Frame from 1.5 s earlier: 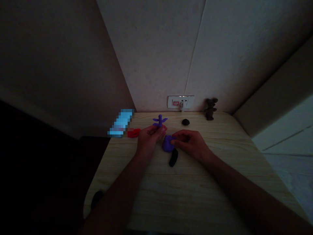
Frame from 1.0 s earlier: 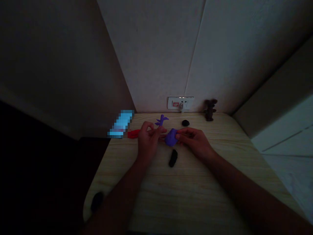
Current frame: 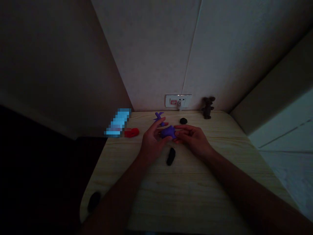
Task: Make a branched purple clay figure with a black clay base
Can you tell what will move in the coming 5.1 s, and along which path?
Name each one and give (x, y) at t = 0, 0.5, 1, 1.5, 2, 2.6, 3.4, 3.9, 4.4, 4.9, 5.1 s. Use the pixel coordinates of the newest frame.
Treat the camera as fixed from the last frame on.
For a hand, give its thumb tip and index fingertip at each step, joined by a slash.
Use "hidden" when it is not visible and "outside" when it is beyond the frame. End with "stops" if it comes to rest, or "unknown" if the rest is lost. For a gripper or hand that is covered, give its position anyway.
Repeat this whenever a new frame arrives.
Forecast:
branched purple clay figure: (159, 118) (161, 120) (160, 119) (159, 120) (164, 123) (167, 126) stops
purple clay lump: (168, 133) (165, 136) (164, 137) (164, 137) (166, 140) (169, 144) stops
small purple clay piece: hidden hidden hidden (181, 126) (173, 134) stops
left hand: (173, 137)/(166, 118) (173, 137)/(166, 119) (172, 140)/(167, 119) (171, 138)/(164, 118) (174, 138)/(168, 123) (174, 137)/(169, 128) (171, 136)/(170, 128) (172, 135)/(167, 128) stops
right hand: (174, 134)/(173, 130) (170, 138)/(171, 138) (171, 140)/(173, 139) (180, 126)/(181, 126) (172, 134)/(172, 135) (173, 137)/(173, 136) (172, 138)/(171, 139) (173, 138)/(168, 138) (174, 136)/(172, 141) (172, 137)/(173, 135) (173, 137)/(173, 132)

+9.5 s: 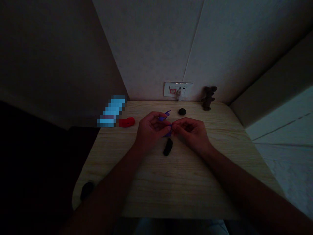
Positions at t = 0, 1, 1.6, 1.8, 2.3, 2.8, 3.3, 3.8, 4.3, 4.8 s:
left hand: (173, 129)/(165, 118) (173, 127)/(165, 118) (174, 130)/(167, 119) (172, 128)/(166, 119) (172, 128)/(165, 119) (172, 127)/(165, 119) (172, 126)/(166, 119) (171, 127)/(166, 120) (171, 124)/(166, 119) (170, 122)/(160, 122)

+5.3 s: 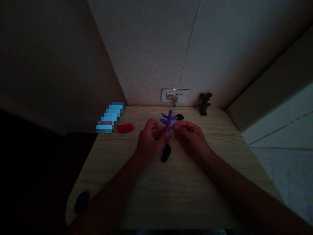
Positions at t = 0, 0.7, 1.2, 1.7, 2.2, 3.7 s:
right hand: (174, 127)/(176, 125) (175, 126)/(177, 125) (169, 133)/(172, 130) (169, 132)/(171, 130) (171, 129)/(173, 129) (172, 129)/(174, 125)

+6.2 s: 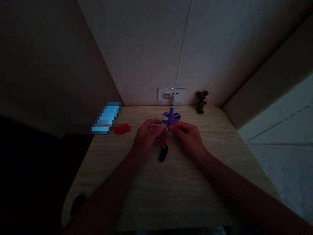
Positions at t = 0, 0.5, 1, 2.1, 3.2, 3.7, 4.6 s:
branched purple clay figure: (171, 119) (165, 123) (164, 124) (164, 125) (167, 123) stops
left hand: (165, 127)/(161, 124) (166, 127)/(164, 128) (167, 128)/(161, 129) (165, 129)/(164, 132) (165, 127)/(162, 124) stops
right hand: (168, 127)/(169, 129) (164, 133)/(167, 131) (163, 134)/(166, 132) (164, 134)/(165, 135) (168, 130)/(170, 133) stops

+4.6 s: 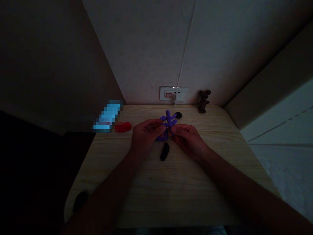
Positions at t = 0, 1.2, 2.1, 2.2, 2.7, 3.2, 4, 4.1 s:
left hand: (167, 127)/(163, 121) (168, 127)/(163, 125) (169, 129)/(165, 131) (168, 129)/(165, 131) (167, 127)/(165, 129) (166, 127)/(164, 129) (172, 131)/(169, 131) (172, 131)/(169, 132)

